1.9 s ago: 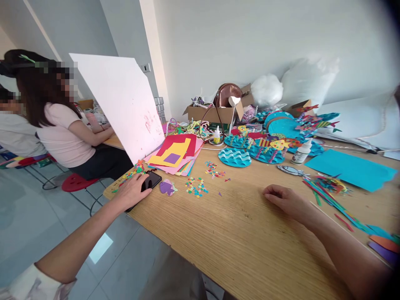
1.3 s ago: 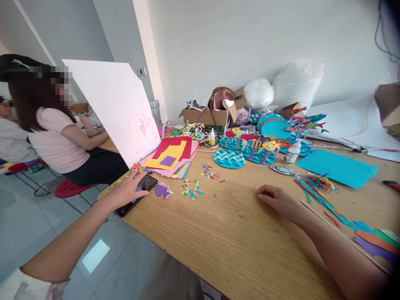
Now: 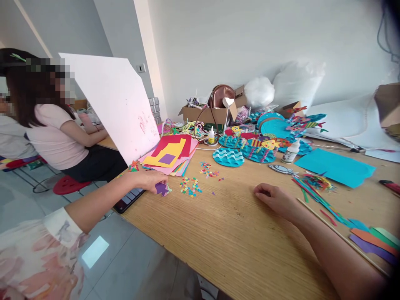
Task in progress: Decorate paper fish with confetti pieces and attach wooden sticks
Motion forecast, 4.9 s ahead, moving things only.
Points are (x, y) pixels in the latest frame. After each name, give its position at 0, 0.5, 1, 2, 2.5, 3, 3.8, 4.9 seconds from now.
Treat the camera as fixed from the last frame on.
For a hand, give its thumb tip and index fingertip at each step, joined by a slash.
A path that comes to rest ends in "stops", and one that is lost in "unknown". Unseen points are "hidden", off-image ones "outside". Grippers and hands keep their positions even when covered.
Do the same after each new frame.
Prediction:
purple paper fish: (161, 189) (161, 189) (161, 189) (161, 187) (197, 187) (240, 204) (244, 202) (246, 204)
left hand: (154, 192)/(164, 187) (156, 187)/(166, 184) (154, 194)/(162, 187) (154, 191)/(162, 187) (195, 190)/(202, 182) (233, 202)/(244, 194) (239, 215)/(244, 218) (233, 210)/(246, 218)
right hand: (257, 194)/(254, 196) (257, 194)/(254, 196) (257, 194)/(253, 196) (257, 194)/(254, 196) (255, 189)/(251, 190) (251, 204)/(245, 197) (261, 202)/(249, 202) (301, 168)/(302, 165)

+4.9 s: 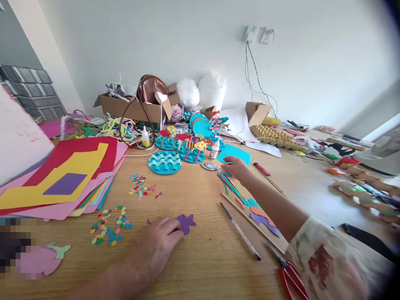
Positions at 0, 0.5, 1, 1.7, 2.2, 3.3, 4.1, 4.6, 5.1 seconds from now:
white glue bottle: (215, 149) (216, 149) (211, 163) (192, 229) (206, 238) (198, 210) (193, 214) (190, 214) (189, 216)
left hand: (173, 237)/(186, 240) (175, 242)/(184, 239) (176, 240)/(184, 242) (199, 233)/(201, 222) (199, 220)/(203, 223) (167, 233)/(178, 232) (168, 237)/(177, 234) stops
right hand: (221, 167)/(221, 163) (211, 155)/(214, 154) unknown

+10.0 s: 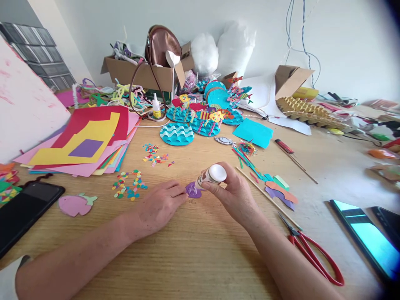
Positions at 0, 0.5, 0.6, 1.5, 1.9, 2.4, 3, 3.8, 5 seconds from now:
white glue bottle: (211, 176) (212, 178) (212, 179) (212, 176) (208, 177) (205, 180) (215, 177) (215, 182) (213, 185)
right hand: (200, 181)/(205, 177) (202, 184)/(207, 181) (202, 185)/(208, 183) (201, 182)/(208, 179) (198, 180)/(202, 177) (195, 182)/(199, 179) (200, 180)/(206, 178) (199, 187)/(207, 185) (199, 188)/(207, 186)

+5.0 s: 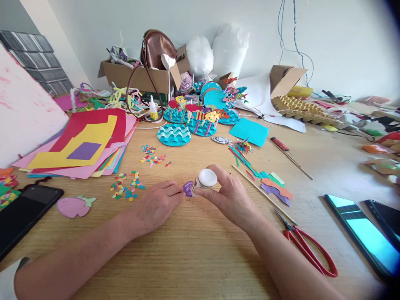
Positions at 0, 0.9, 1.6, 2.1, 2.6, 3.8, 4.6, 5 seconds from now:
purple paper fish: (189, 189) (193, 190) (197, 194) (193, 186) (190, 184) (191, 189) stops
white glue bottle: (204, 181) (231, 166) (228, 160) (226, 131) (226, 121) stops
light wooden stick: (264, 194) (264, 194) (264, 194) (264, 194) (264, 194) (251, 179) (202, 197) (198, 193)
left hand: (179, 200)/(186, 199) (175, 197)/(188, 197) (223, 166)/(219, 156) (178, 199)/(191, 192) (175, 199)/(191, 193) (172, 195)/(184, 197) (175, 197)/(185, 196) (176, 199)/(185, 198)
right hand: (196, 186)/(203, 184) (234, 156)/(233, 156) (211, 174)/(211, 167) unknown

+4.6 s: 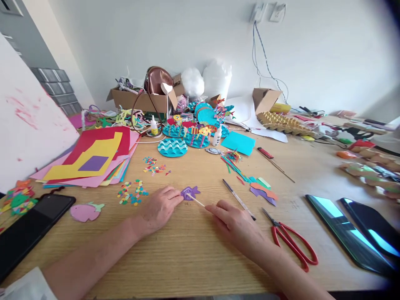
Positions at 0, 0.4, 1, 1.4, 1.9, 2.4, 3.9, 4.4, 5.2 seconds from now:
light wooden stick: (200, 203) (195, 201) (201, 195) (195, 199) (194, 200) (201, 202) (201, 205) (196, 205) (195, 202)
right hand: (218, 215)/(204, 210) (214, 211)/(200, 207) (217, 207)/(205, 204) (212, 208)/(200, 206) (211, 212)/(198, 208) (220, 217)/(207, 211) (221, 220)/(207, 214) (216, 219)/(202, 215) (214, 213)/(201, 210)

